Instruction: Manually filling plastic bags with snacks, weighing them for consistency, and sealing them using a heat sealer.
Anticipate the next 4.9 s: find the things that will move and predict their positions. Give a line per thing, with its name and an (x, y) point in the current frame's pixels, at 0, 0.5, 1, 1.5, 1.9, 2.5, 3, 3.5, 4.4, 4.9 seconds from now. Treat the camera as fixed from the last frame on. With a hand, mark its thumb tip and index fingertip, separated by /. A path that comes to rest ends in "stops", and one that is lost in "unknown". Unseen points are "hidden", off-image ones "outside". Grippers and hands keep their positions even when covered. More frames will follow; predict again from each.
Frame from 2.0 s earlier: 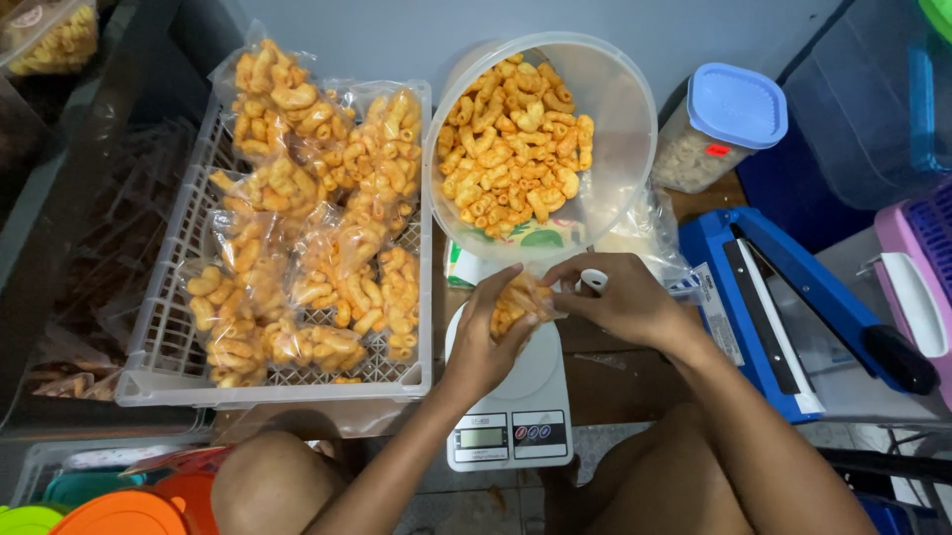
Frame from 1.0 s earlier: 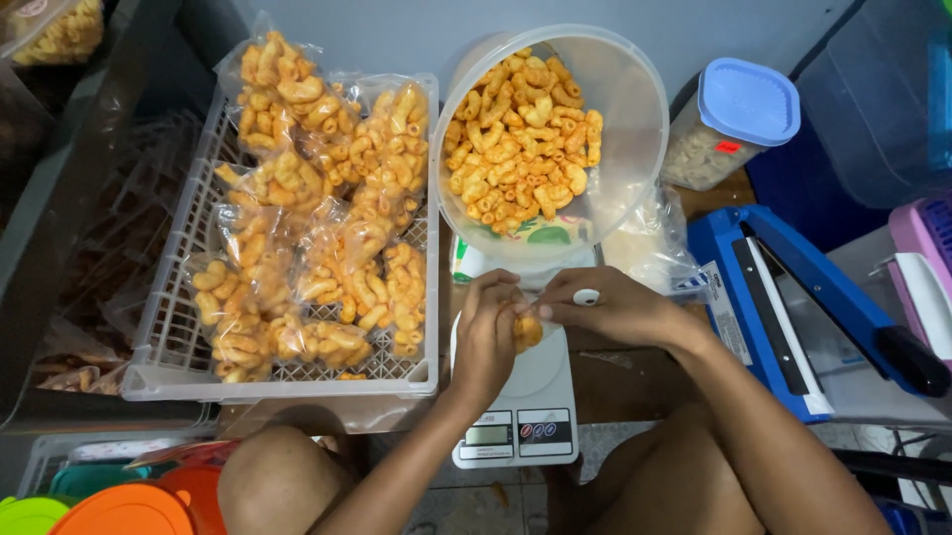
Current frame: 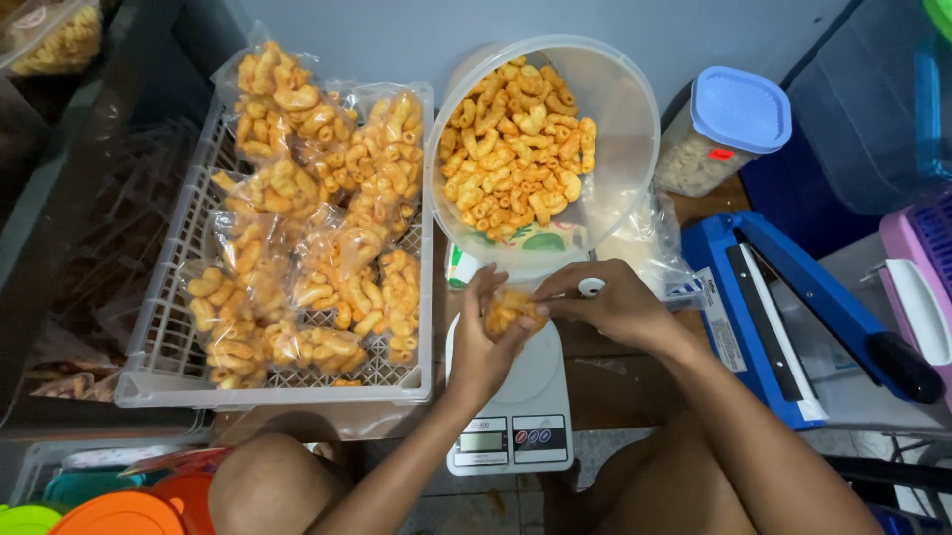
small clear bag of orange snacks: (512, 311) (514, 313) (495, 311) (510, 326) (492, 317) (498, 313) (488, 314) (486, 315) (484, 310) (483, 299)
white plastic spoon: (595, 290) (614, 306) (609, 242) (575, 217) (567, 233) (596, 220) (598, 226) (571, 235) (573, 238) (585, 239)
left hand: (540, 317)/(492, 268) (549, 335)/(492, 268) (529, 318)/(482, 270) (554, 351)/(509, 287) (534, 331)/(480, 279) (539, 329)/(489, 273) (528, 324)/(474, 272) (526, 316)/(473, 268) (498, 295)/(470, 263) (501, 302)/(478, 264)
right hand: (540, 308)/(530, 295) (589, 257)/(562, 264) (688, 200)/(644, 203) (607, 230)/(610, 217) (604, 227)/(599, 224) (651, 208)/(645, 209) (636, 222)/(637, 221) (616, 227)/(611, 227) (652, 221)/(635, 223) (674, 227)/(658, 228)

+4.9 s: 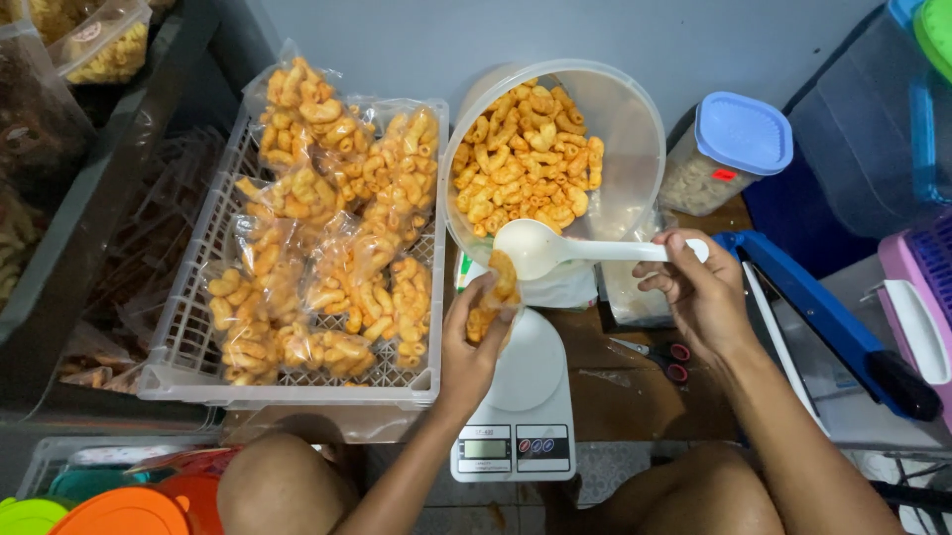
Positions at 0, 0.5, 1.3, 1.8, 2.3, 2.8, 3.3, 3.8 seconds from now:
small clear bag of orange snacks: (492, 305) (489, 307) (506, 318) (498, 328) (510, 339) (507, 325) stops
white plastic spoon: (592, 250) (597, 262) (597, 254) (640, 241) (662, 298) (643, 316) (645, 318) (678, 313)
single curved orange snack piece: hidden hidden hidden (545, 316) (544, 316) (543, 310) (542, 303) (540, 295)
left hand: (510, 308)/(488, 271) (500, 304)/(477, 269) (507, 305)/(486, 265) (499, 298)/(477, 266) (508, 309)/(500, 273) (517, 317)/(490, 271) (511, 316)/(484, 270) (529, 328)/(494, 276)
right hand: (678, 240)/(663, 241) (691, 248)/(667, 255) (651, 234)/(631, 247) (621, 218)/(619, 242) (560, 316)/(549, 301) (542, 323)/(540, 317) (542, 321)/(539, 314) (563, 298)/(554, 279)

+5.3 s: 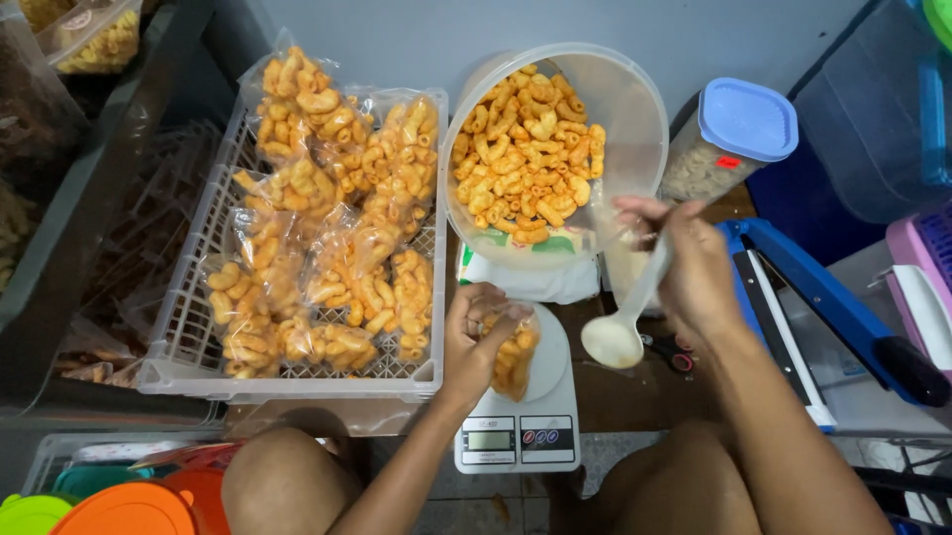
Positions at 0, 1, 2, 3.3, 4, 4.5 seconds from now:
small clear bag of orange snacks: (512, 352) (519, 367) (503, 341) (510, 304) (525, 290) (512, 315)
white plastic spoon: (638, 297) (542, 159) (515, 197) stops
left hand: (512, 311)/(497, 294) (527, 350)/(549, 326) (508, 277)/(517, 254) (530, 294)/(522, 287) (542, 320)/(527, 268) (537, 299)/(528, 276)
right hand: (697, 190)/(626, 198) (554, 218)/(549, 218) (528, 308)/(523, 280) (536, 307)/(542, 282) (548, 293)/(560, 285) (573, 294)/(578, 266)

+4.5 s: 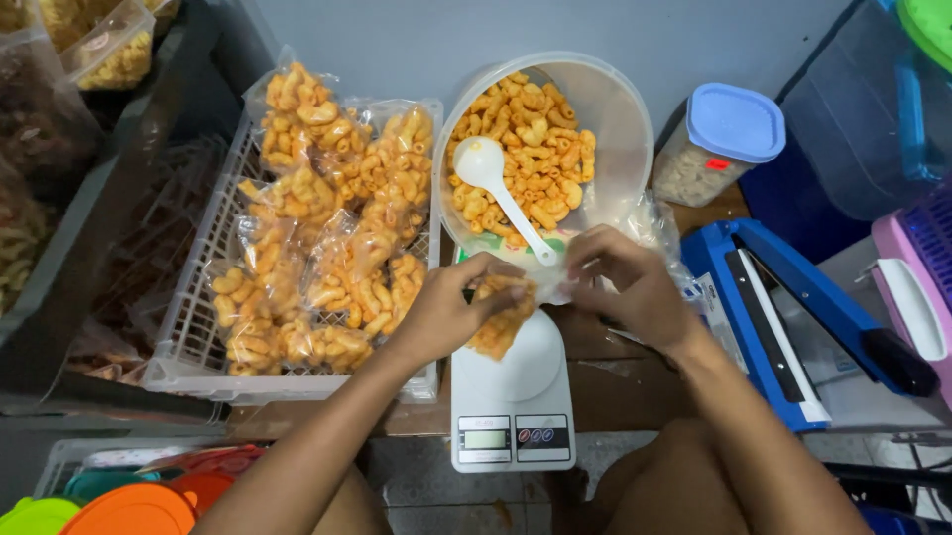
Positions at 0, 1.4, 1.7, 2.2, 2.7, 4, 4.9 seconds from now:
small clear bag of orange snacks: (503, 312) (512, 339) (509, 334) (538, 313) (520, 323) (509, 330) (514, 328)
left hand: (527, 296)/(518, 275) (536, 280)/(539, 270) (532, 272)/(531, 266) (553, 295)/(541, 268) (536, 267)/(537, 263) (518, 265)/(523, 267) (526, 259)/(524, 264)
right hand: (561, 291)/(566, 264) (554, 300)/(556, 301) (567, 274)/(563, 279) (569, 282)/(578, 268) (573, 285)/(586, 264) (574, 289)/(569, 274) (590, 274)/(579, 270)

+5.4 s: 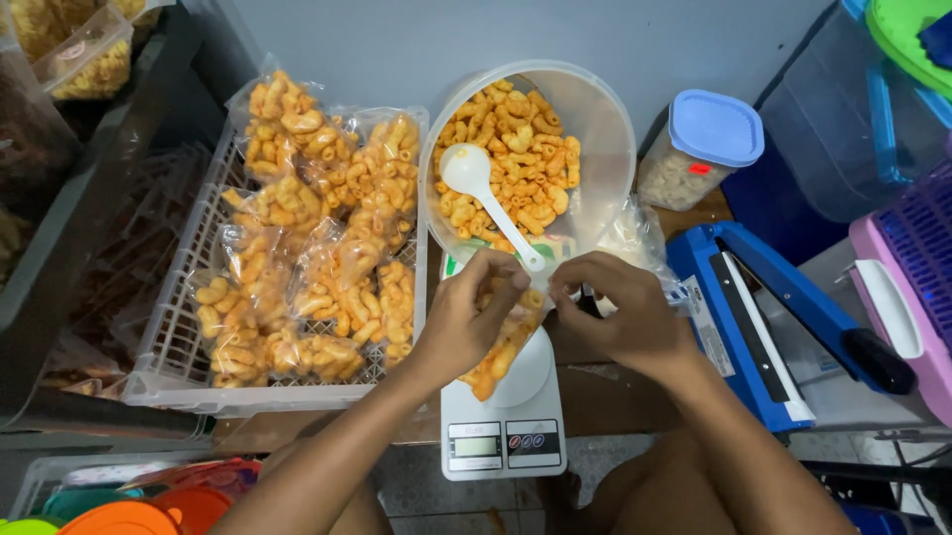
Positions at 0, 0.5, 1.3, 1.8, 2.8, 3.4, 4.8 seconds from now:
small clear bag of orange snacks: (506, 337) (520, 337) (532, 368) (529, 361) (532, 330) (539, 321) (546, 342)
left hand: (523, 279)/(522, 274) (528, 273)/(547, 273) (566, 341)/(565, 317) (560, 336)/(549, 328) (549, 305)/(547, 303) (542, 274)/(547, 287) (543, 282)/(548, 269)
right hand: (558, 291)/(549, 286) (582, 268)/(571, 268) (559, 311)/(563, 295) (556, 323)/(552, 310) (559, 335)/(558, 304) (573, 321)/(568, 304) (570, 306)/(566, 297)

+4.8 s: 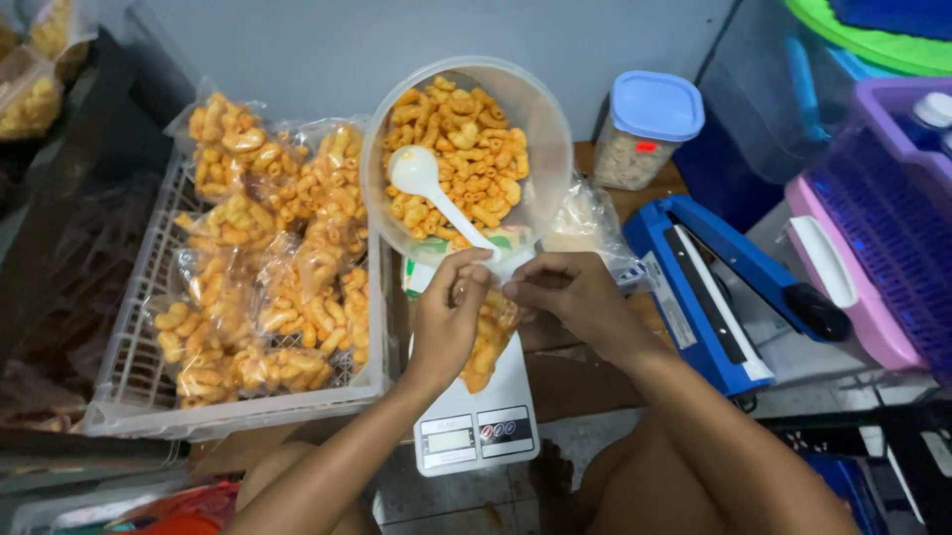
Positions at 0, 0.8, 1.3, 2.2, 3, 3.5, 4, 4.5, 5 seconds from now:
small clear bag of orange snacks: (489, 330) (603, 334) (645, 317) (646, 322) (638, 330) (665, 329) (670, 327) (574, 350) (469, 322)
left hand: (479, 270)/(486, 257) (622, 360)/(605, 305) (649, 342)/(650, 289) (707, 296)/(704, 291) (622, 348)/(641, 309) (664, 358)/(681, 312) (690, 366)/(691, 291) (608, 338)/(597, 326) (484, 264)/(461, 280)
right hand: (510, 291)/(507, 283) (698, 312)/(711, 299) (735, 366)/(733, 353) (750, 320)/(743, 319) (682, 432)/(681, 418) (706, 329)/(701, 327) (705, 328)/(709, 321) (621, 335)/(621, 314) (527, 416)/(513, 392)

